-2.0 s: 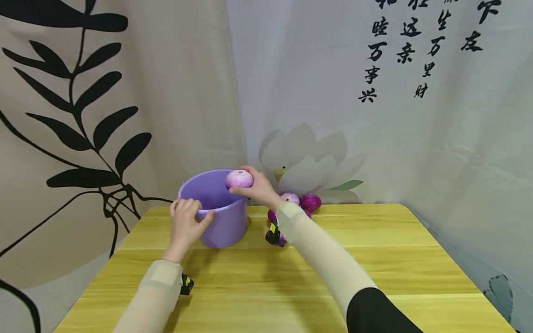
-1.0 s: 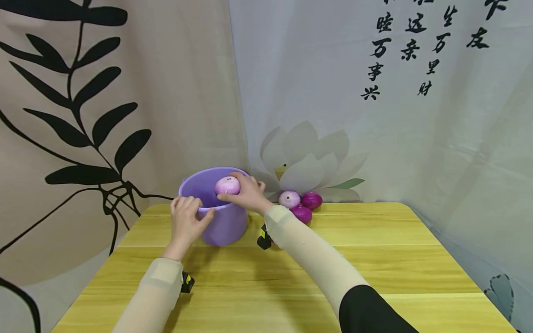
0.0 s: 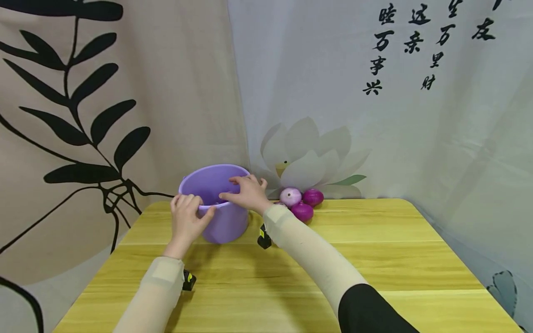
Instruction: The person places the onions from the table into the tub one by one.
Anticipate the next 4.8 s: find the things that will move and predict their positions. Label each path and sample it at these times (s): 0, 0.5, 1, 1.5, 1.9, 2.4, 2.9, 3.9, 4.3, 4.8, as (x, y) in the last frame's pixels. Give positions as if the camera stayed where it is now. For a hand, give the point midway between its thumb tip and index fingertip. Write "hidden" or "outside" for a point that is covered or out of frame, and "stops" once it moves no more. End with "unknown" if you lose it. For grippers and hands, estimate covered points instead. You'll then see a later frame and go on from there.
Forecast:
right hand: (221, 187) (229, 181) (270, 173) (298, 191) (298, 200) (296, 206) (293, 208) (295, 208) (295, 207) (298, 205)

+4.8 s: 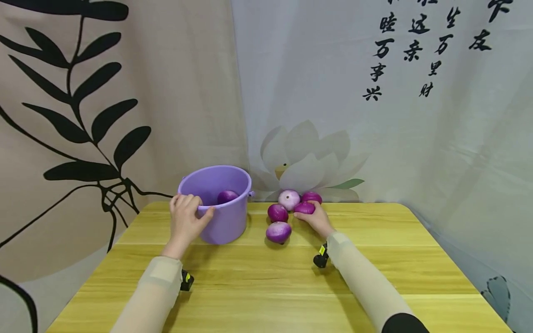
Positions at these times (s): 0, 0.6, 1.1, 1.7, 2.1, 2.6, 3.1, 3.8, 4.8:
dark magenta onion: (305, 209) (308, 205) (311, 199) (315, 195) (318, 192) (320, 189) (320, 186) (318, 182) (319, 177)
right hand: (296, 207) (300, 204) (302, 197) (307, 192) (310, 189) (311, 186) (310, 183) (309, 179) (310, 174)

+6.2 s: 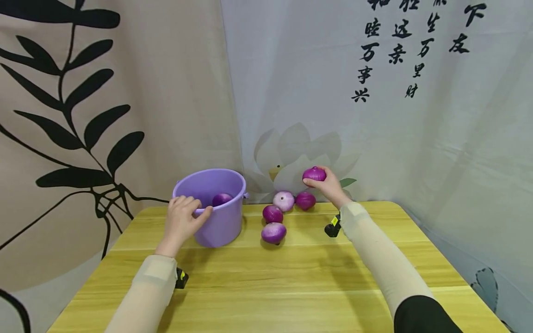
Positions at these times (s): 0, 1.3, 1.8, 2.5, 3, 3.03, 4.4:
dark magenta onion: (314, 176) (315, 169) (308, 169) (299, 170) (293, 171) (293, 171) (275, 169)
right hand: (307, 173) (306, 167) (299, 167) (291, 167) (284, 169) (284, 169) (266, 167)

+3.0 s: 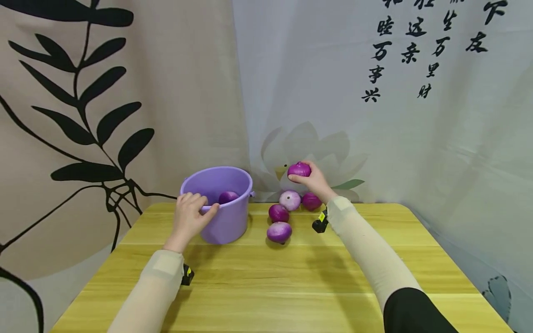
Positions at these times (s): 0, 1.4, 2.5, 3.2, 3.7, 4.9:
dark magenta onion: (300, 171) (282, 169) (267, 169) (256, 170) (248, 174) (234, 184)
right hand: (291, 169) (273, 166) (259, 167) (247, 168) (239, 172) (225, 182)

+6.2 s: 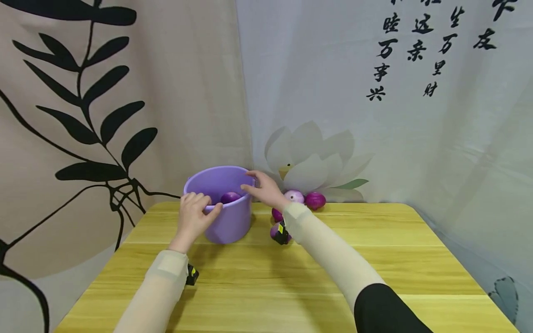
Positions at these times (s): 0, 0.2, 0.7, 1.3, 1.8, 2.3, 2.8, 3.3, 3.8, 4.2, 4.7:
purple and white onion: (278, 232) (278, 232) (278, 232) (278, 232) (283, 233) (283, 233) (286, 232) (293, 226) (297, 218) (296, 213) (298, 212)
right hand: (241, 180) (252, 180) (278, 198) (280, 220) (276, 225) (274, 228) (276, 230) (283, 223) (290, 214) (290, 208) (292, 207)

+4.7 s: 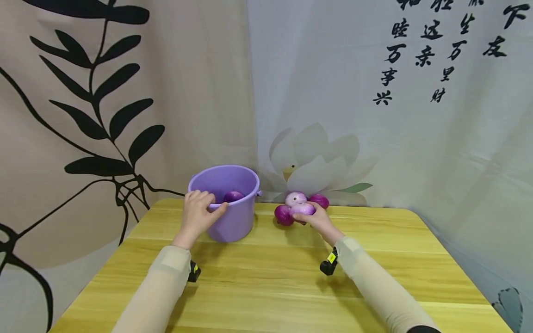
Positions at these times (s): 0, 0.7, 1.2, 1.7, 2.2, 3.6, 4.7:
purple and white onion: (302, 213) (307, 208) (309, 204) (311, 199) (311, 194) (313, 185) (310, 181)
right hand: (295, 208) (300, 204) (303, 200) (305, 195) (304, 191) (306, 181) (302, 177)

